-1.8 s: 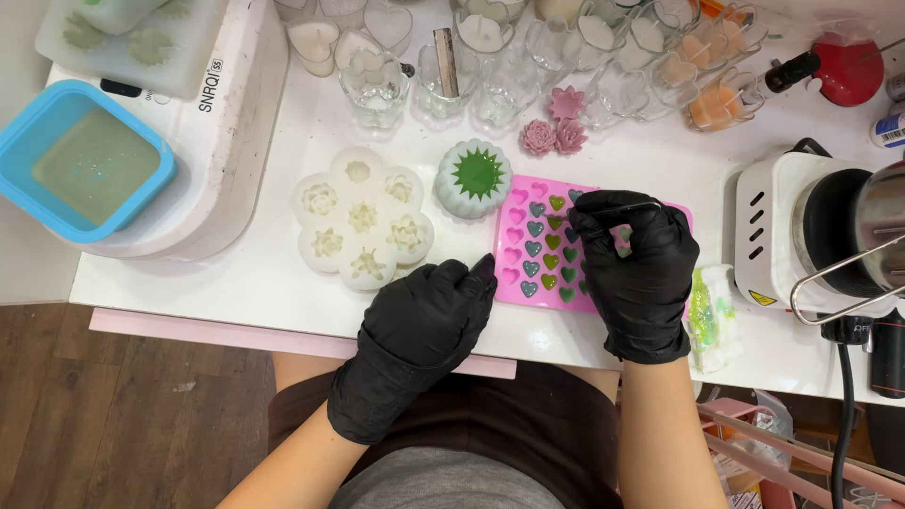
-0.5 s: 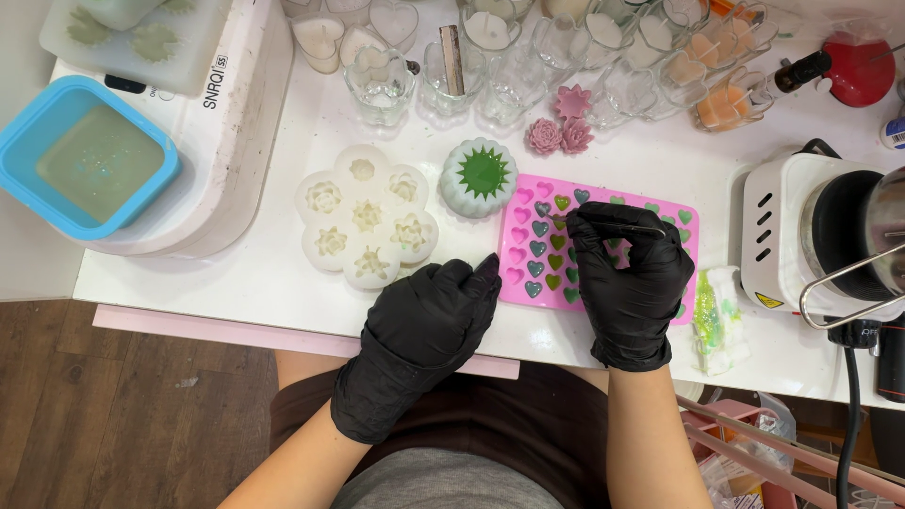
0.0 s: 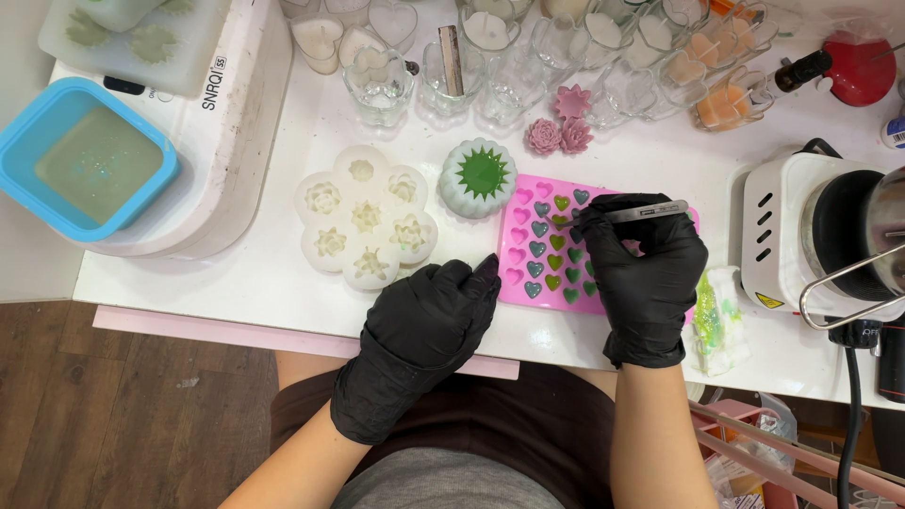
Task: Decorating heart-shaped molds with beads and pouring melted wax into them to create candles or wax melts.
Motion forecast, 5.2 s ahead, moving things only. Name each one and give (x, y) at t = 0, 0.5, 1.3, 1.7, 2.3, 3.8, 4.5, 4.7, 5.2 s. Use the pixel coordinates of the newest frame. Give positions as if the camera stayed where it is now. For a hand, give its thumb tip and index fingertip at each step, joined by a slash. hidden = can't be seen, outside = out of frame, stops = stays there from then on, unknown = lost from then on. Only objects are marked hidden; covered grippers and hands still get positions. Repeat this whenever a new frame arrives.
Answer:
metal tweezers: (632, 215) (635, 221) (628, 221) (635, 221) (660, 283) (823, 442) (781, 363) (763, 362) (786, 379)
left hand: (486, 288)/(491, 258) (487, 288)/(493, 257) (485, 286)/(489, 257) (484, 288)/(489, 258) (487, 290)/(488, 260) (657, 394)/(692, 373) (526, 336)/(560, 322) (488, 282)/(512, 271) (538, 319)/(565, 287)
right hand: (592, 218)/(598, 208) (593, 222)/(601, 213) (584, 223)/(596, 214) (589, 223)/(606, 219) (617, 283)/(641, 263) (785, 406)/(825, 405) (750, 375)/(796, 343) (735, 377)/(780, 359) (801, 428)/(820, 398)

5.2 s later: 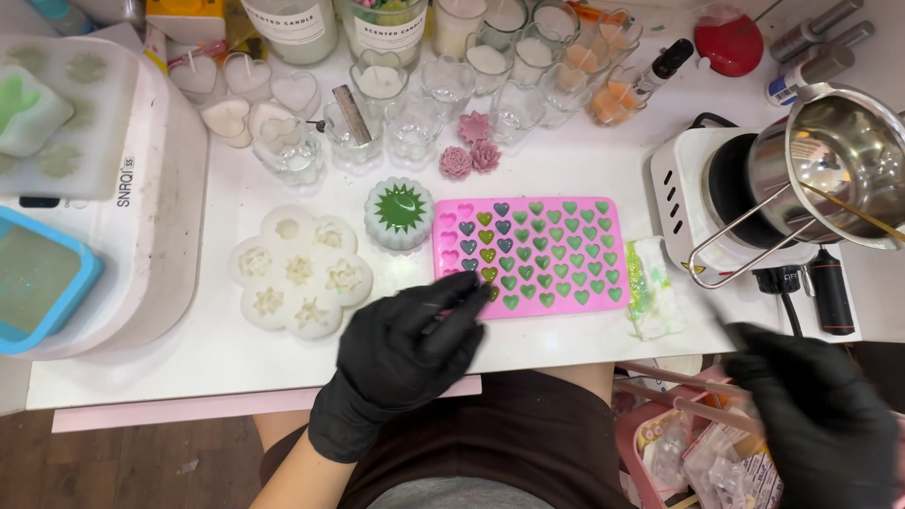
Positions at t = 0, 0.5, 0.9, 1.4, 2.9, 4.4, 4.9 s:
metal tweezers: (727, 329) (580, 317) (590, 243) (581, 242) (576, 241) (567, 237) (558, 240)
left hand: (477, 326)/(487, 292) (493, 317)/(504, 283) (442, 284)/(449, 246) (440, 292)/(450, 250) (448, 296)/(464, 253) stops
right hand: (749, 372)/(758, 339) (530, 326)/(526, 304) (547, 241)/(551, 227) (543, 240)/(549, 227) (544, 240)/(555, 230) (534, 242)/(540, 234) (524, 240)/(529, 226)

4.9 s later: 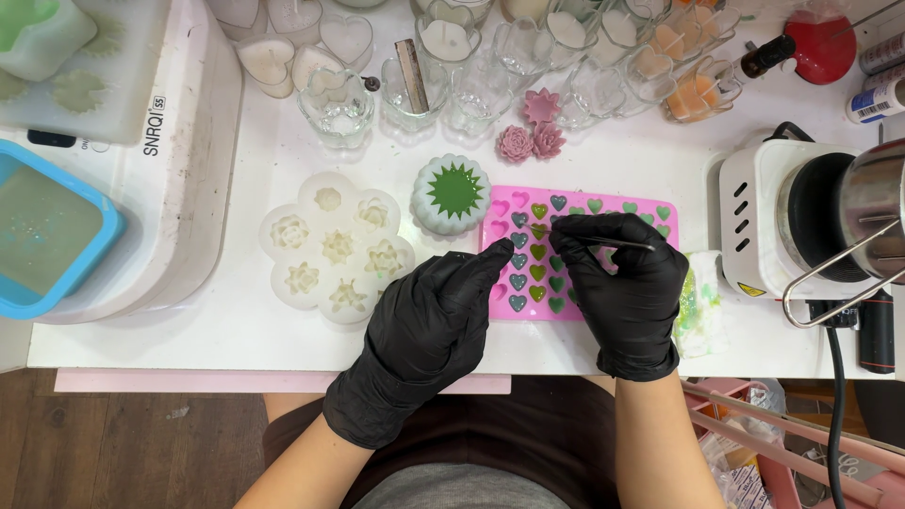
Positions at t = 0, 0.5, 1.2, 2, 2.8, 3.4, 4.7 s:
metal tweezers: (600, 242) (548, 236) (610, 215) (597, 188) (587, 155) (580, 150) (769, 379)
left hand: (476, 290)/(504, 246) (478, 292)/(500, 248) (479, 292)/(503, 251) (480, 297)/(504, 250) (480, 292)/(502, 246) (480, 294)/(502, 248) (451, 292)/(478, 267)
right hand: (560, 236)/(570, 222) (575, 266)/(542, 250) (562, 228)/(573, 211) (555, 208)/(568, 194) (553, 191)/(558, 174) (548, 190)/(552, 172) (717, 353)/(733, 345)

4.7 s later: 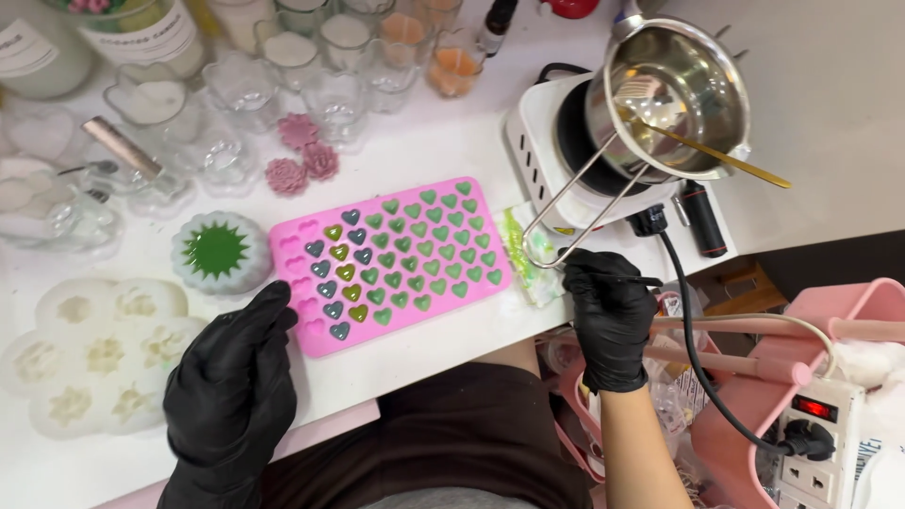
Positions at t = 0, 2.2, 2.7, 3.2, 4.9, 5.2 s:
metal tweezers: (617, 279) (586, 251) stops
steel melting pot with wire handle: (670, 102) (670, 102) (670, 102) (670, 102) (670, 102) (626, 128)
long gold spoon: (707, 150) (714, 144) (713, 151) (720, 149) (766, 173) (782, 177)
right hand: (574, 275)/(581, 262) (781, 140)/(776, 127) (826, 133)/(783, 139) (824, 135)/(796, 132) (898, 187)/(867, 175) (903, 194)/(889, 180)

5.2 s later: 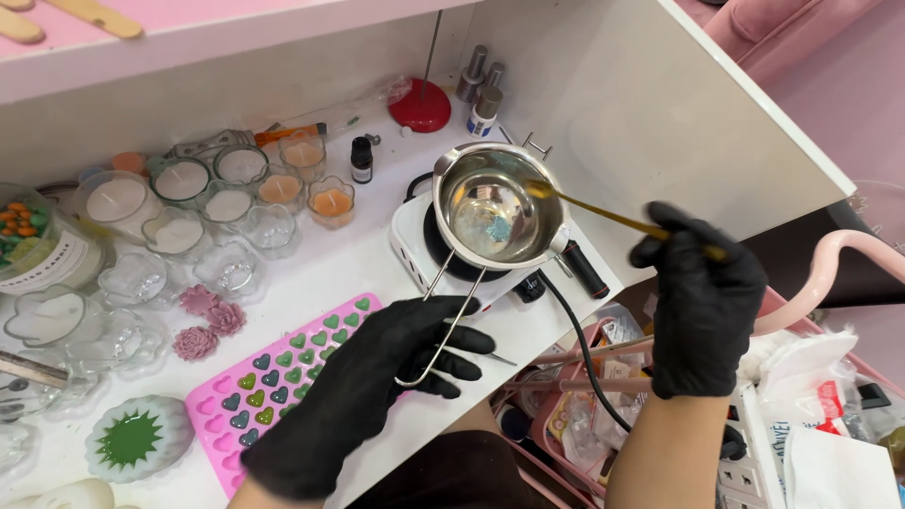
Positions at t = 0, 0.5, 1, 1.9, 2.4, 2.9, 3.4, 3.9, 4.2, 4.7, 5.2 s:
steel melting pot with wire handle: (498, 205) (501, 221) (502, 221) (498, 222) (494, 222) (498, 223) stops
long gold spoon: (625, 221) (648, 251) (634, 246) (646, 275) (642, 283) (669, 276) (644, 262) (646, 265) (646, 243) (641, 254) (625, 241)
left hand: (425, 311)/(467, 301) (531, 348)/(551, 339) (531, 347)/(552, 341) (545, 347)/(562, 337) (545, 347)/(563, 336) (545, 349)/(561, 341) (546, 350)/(563, 341) (543, 348)/(562, 340) stops
right hand: (696, 229)/(688, 215) (705, 271)/(685, 259) (671, 256)/(660, 248) (696, 289)/(669, 283) (691, 299)/(674, 288) (701, 278)/(692, 276) (699, 259)/(671, 259) (704, 257)/(675, 262) (693, 244)/(670, 242) (686, 247)/(668, 249) (673, 222)/(655, 231)

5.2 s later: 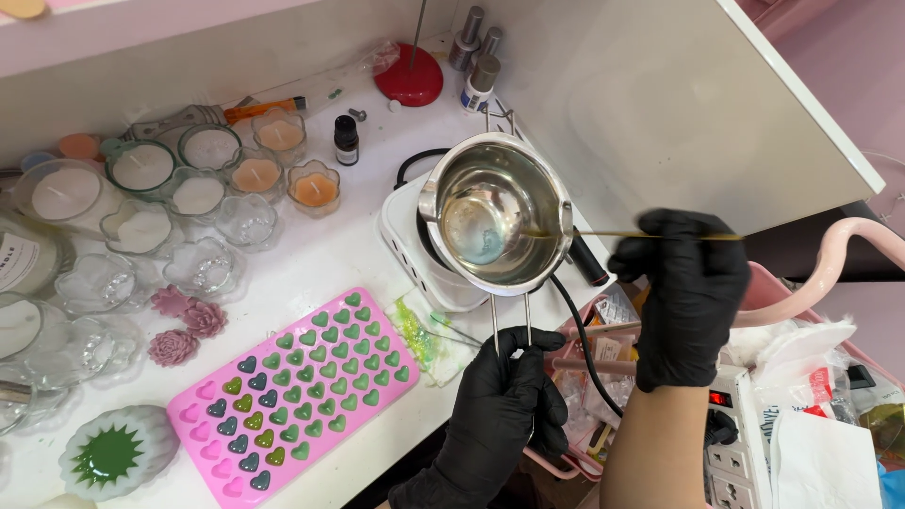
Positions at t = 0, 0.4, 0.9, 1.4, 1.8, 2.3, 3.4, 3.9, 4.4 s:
steel melting pot with wire handle: (498, 212) (505, 214) (505, 214) (508, 218) (499, 213) (451, 249) (193, 379) (187, 379) (64, 407)
long gold spoon: (632, 235) (586, 233) (585, 237) (586, 241) (580, 244) (541, 261) (352, 327) (344, 322) (363, 308)
left hand: (535, 357)/(552, 344) (531, 361)/(545, 350) (528, 361)/(540, 349) (527, 360)/(539, 353) (517, 362)/(527, 345) (453, 431)/(462, 397) outside outside outside
right hand: (690, 216)/(666, 225) (618, 227)/(602, 215) (622, 231)/(618, 219) (634, 231)/(621, 227) (631, 229)/(615, 229) (596, 241)/(571, 242) (403, 304)/(392, 290) (393, 292)/(376, 296) (415, 282)/(395, 284)

